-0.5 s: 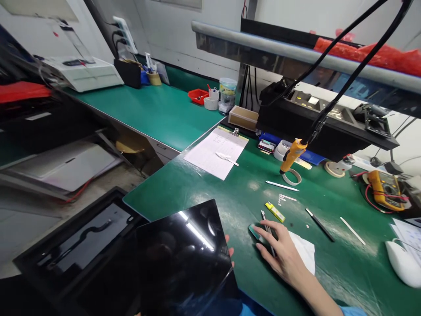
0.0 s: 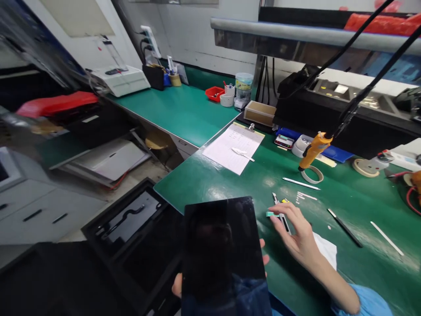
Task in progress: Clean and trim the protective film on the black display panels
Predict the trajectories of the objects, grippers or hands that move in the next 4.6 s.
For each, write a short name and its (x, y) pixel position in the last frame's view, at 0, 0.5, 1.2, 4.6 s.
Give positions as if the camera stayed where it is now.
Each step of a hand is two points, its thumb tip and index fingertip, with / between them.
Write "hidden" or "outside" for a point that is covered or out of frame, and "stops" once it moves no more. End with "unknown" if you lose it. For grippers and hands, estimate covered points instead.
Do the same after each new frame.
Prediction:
black display panel: hidden (250, 264) (258, 210) (268, 271)
right hand: (269, 215)/(268, 210) (271, 214)/(275, 215) (303, 196)/(307, 199) (286, 239)/(279, 224)

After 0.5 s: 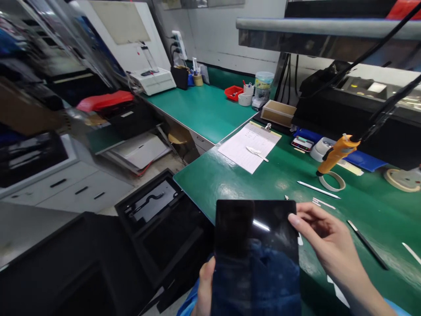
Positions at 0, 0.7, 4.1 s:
black display panel: (257, 259) (269, 208) (274, 269)
right hand: (282, 214)/(286, 216) (319, 200)/(323, 205) (296, 241)/(289, 226)

